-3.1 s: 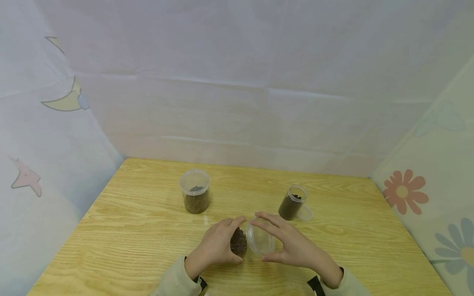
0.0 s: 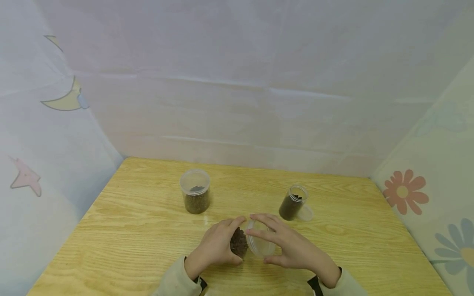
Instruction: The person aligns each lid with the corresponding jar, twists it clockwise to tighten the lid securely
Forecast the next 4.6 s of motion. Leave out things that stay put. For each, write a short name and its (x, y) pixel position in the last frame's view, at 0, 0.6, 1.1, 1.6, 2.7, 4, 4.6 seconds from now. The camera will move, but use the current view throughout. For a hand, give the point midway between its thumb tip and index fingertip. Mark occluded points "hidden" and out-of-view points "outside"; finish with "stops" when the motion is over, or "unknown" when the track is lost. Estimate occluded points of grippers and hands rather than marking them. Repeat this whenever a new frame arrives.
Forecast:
wide clear jar of brown beans: (241, 241) (241, 242) (241, 241) (242, 241) (244, 215) (243, 193) (243, 195)
large clear plastic lid: (261, 237) (262, 238) (262, 237) (260, 237) (246, 206) (244, 185) (244, 184)
left hand: (250, 242) (250, 242) (250, 242) (250, 241) (249, 215) (247, 195) (243, 200)
right hand: (260, 249) (260, 249) (260, 248) (265, 243) (282, 235) (286, 238) (293, 239)

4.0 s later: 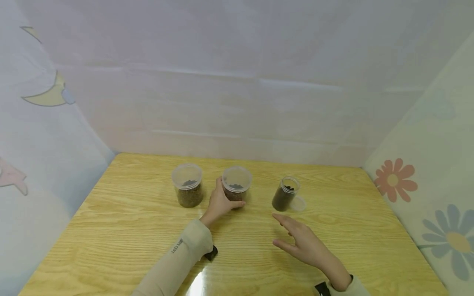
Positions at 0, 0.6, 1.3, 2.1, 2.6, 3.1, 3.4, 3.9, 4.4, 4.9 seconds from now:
left hand: (240, 189) (235, 194) (231, 212) (252, 216) (268, 204) (280, 194) (285, 191) (292, 192) stops
right hand: (278, 229) (285, 231) (300, 228) (306, 224) (307, 216) (308, 209) (308, 207) (305, 206) (301, 203) (301, 203)

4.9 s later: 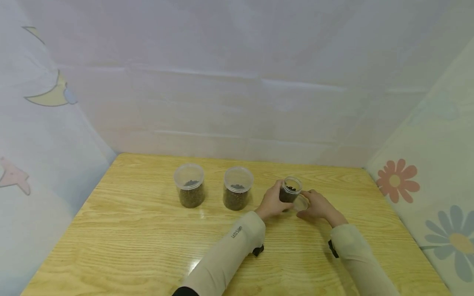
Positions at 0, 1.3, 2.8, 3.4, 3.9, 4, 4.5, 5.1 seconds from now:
narrow clear jar of dark pieces: (290, 192) (288, 193) (280, 208) (270, 214) (263, 217) (261, 217) (252, 219) (240, 219)
small clear plastic lid: (301, 203) (299, 202) (305, 214) (294, 221) (286, 226) (284, 227) (278, 228) (271, 228)
left hand: (296, 193) (295, 194) (287, 211) (279, 217) (271, 218) (270, 219) (261, 221) (249, 222)
right hand: (303, 204) (301, 205) (306, 215) (295, 221) (286, 227) (284, 228) (278, 227) (270, 228)

